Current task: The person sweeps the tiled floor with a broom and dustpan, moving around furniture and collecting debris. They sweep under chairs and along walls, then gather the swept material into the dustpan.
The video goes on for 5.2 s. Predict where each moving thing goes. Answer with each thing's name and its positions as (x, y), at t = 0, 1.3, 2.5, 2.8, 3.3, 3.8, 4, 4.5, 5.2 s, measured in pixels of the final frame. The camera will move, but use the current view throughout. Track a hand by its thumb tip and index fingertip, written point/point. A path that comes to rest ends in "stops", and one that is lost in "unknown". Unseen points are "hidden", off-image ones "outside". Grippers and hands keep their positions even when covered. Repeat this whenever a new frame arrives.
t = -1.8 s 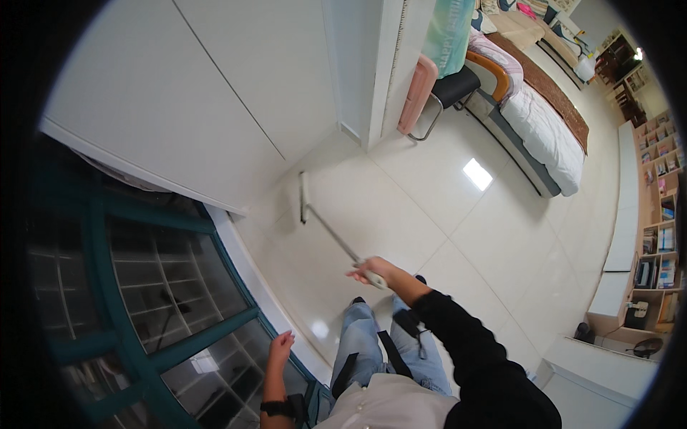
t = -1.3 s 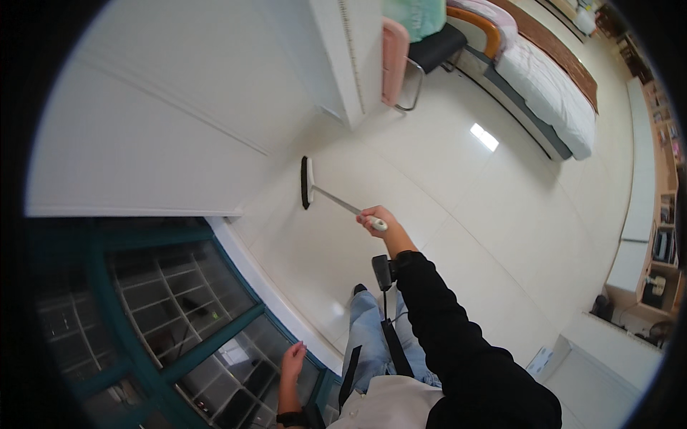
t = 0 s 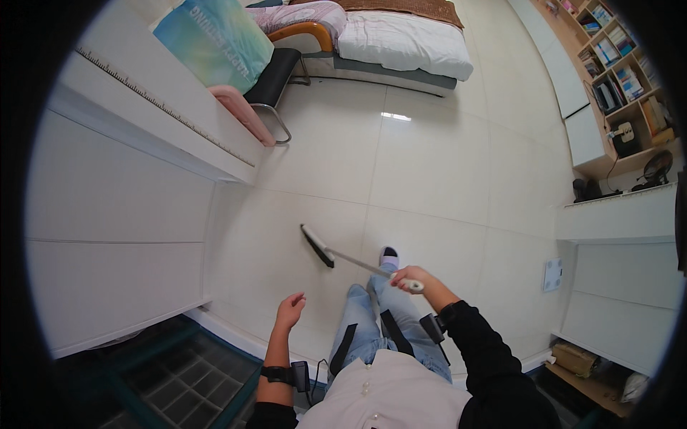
long-handled broom with black bristles: (354, 261) (334, 102) (412, 79) (478, 98) (468, 123) (498, 119) (492, 152) (475, 211) (523, 127)
left hand: (303, 300)/(302, 294) (308, 179)/(306, 180) (328, 132)/(326, 136) (358, 119)/(357, 121) (377, 109)/(375, 110) (391, 93)/(389, 96) (412, 87)/(412, 90) (432, 85)/(431, 89) (437, 85)/(435, 88)
right hand: (398, 278)/(396, 278) (357, 116)/(357, 118) (440, 101)/(437, 102) (487, 120)/(484, 122) (494, 149)/(493, 150) (498, 156)/(497, 160) (497, 199)/(498, 201) (461, 209)/(460, 210) (518, 148)/(514, 147)

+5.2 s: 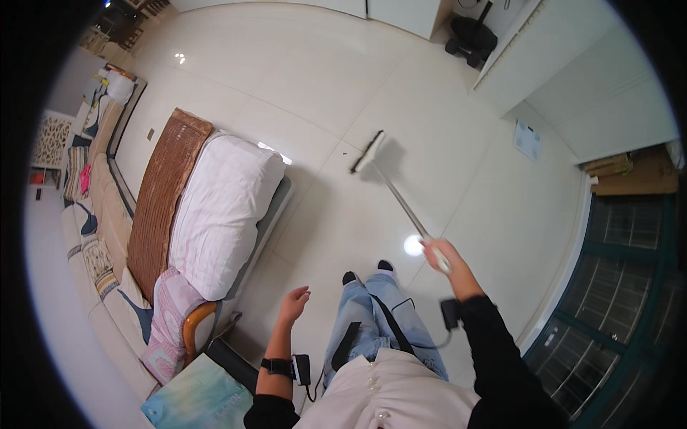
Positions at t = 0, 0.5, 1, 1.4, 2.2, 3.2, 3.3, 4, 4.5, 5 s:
long-handled broom with black bristles: (398, 197) (494, 289) (414, 163) (423, 116) (451, 101) (450, 24) (440, 19) outside outside outside
left hand: (307, 294)/(307, 288) (355, 239)/(356, 232) (313, 205)/(314, 201) (313, 177)/(315, 176) (355, 135)/(353, 137) (338, 58)/(336, 62) (343, 58)/(341, 63) (362, 42)/(359, 47) outside outside/(375, 3)
right hand: (426, 243)/(421, 244) (492, 318)/(496, 319) (403, 188)/(405, 189) (458, 157)/(450, 157) (452, 119)/(455, 119) (460, 33)/(462, 33) (446, 28)/(448, 28) outside outside/(397, 1) outside

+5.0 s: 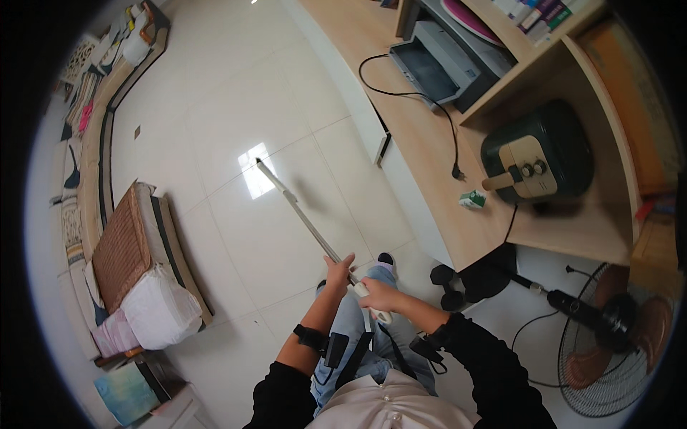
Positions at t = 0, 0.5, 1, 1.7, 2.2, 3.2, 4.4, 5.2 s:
long-handled broom with black bristles: (312, 230) (298, 218) (291, 195) (301, 189) (346, 211) (336, 207) (256, 179) (293, 220)
small green and white carton: (472, 199) (472, 199) (472, 199) (472, 199) (462, 201) (440, 157) hidden (431, 158)
left hand: (350, 253)/(334, 254) (307, 253)/(309, 252) (292, 246)/(295, 245) (311, 227)/(315, 228) (359, 240)/(354, 239) (340, 236)/(339, 234) (265, 241)/(267, 238) (321, 341)/(321, 336)
right hand: (360, 302)/(360, 293) (383, 153)/(409, 137) (397, 137)/(409, 121) (430, 210)/(449, 216) (456, 203)/(474, 201) (432, 157)/(455, 156) (304, 198)/(310, 196) (312, 175)/(311, 177)

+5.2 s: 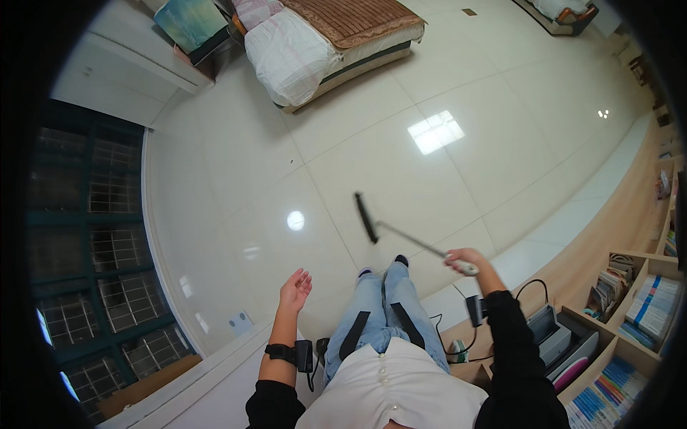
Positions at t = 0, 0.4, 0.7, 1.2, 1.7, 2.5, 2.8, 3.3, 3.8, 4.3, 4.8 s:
long-handled broom with black bristles: (409, 238) (441, 192) (349, 224) (304, 208) (406, 142) (263, 185) (333, 134) (434, 122) (443, 209) (432, 262) (442, 284)
left hand: (298, 273)/(302, 270) (298, 264)/(303, 260) (279, 249)/(285, 245) (239, 246)/(244, 243) (252, 224)/(257, 221) (255, 255)/(259, 253) (261, 230)/(265, 228) (286, 167)/(292, 167) (324, 169)/(330, 169) (434, 322)/(446, 317) (447, 347)/(464, 346)
right hand: (450, 258)/(448, 256) (446, 229)/(446, 229) (385, 264)/(382, 265) (336, 213)/(334, 218) (418, 170)/(417, 173) (280, 189)/(280, 190) (373, 140)/(371, 146) (436, 159)/(437, 160) (434, 237)/(434, 238) (394, 319)/(405, 307) (391, 352)/(396, 345)

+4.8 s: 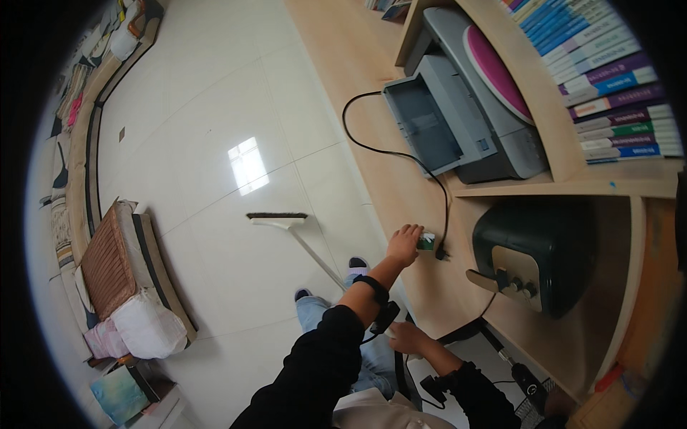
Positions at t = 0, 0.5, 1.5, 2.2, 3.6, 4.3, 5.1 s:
long-handled broom with black bristles: (320, 263) (336, 243) (169, 205) (152, 295) (160, 101) (185, 83) (183, 65)
small green and white carton: (425, 241) (353, 215) (152, 286) (179, 321) (97, 172) (102, 149) (112, 104)
left hand: (416, 252)/(421, 228) (360, 228)/(347, 201) (159, 282)/(157, 290) (183, 316)/(186, 329) (102, 172)/(99, 182) (109, 150)/(105, 157) (116, 107)/(114, 106)
right hand: (391, 340)/(387, 327) (396, 290)/(389, 273) (188, 160)/(197, 167) (154, 280)/(153, 278) (175, 69)/(177, 70) (206, 52)/(209, 55) (176, 76)/(178, 76)

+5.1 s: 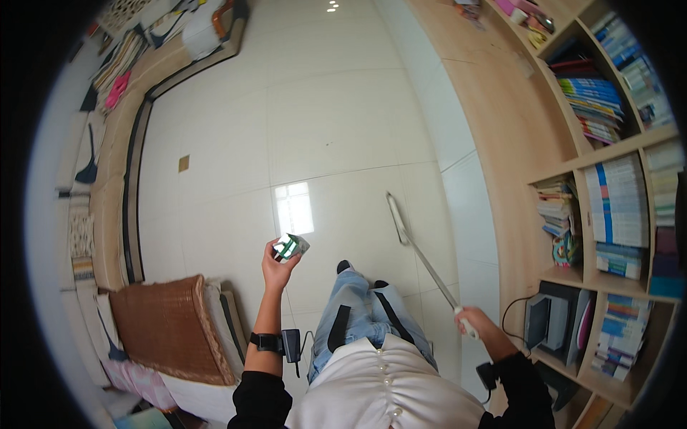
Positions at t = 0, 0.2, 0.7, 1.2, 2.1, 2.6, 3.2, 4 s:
long-handled broom with black bristles: (432, 272) (439, 309) (423, 247) (396, 110) (406, 91) (389, 34) (397, 41) (354, 87)
small green and white carton: (290, 248) (304, 217) (281, 210) (289, 184) (299, 97) (317, 81) (325, 62) (310, 138)
left hand: (299, 256)/(282, 241) (312, 228)/(298, 211) (290, 218)/(276, 203) (298, 188)/(280, 180) (305, 101)/(292, 94) (323, 82)/(306, 81) (335, 62)/(318, 62) (321, 134)/(301, 143)
right hand: (456, 317)/(456, 315) (446, 342)/(448, 342) (417, 256)/(419, 259) (415, 137)/(411, 137) (400, 83)/(402, 84) (373, 33)/(375, 33) (401, 48)/(404, 48) (403, 76)/(403, 79)

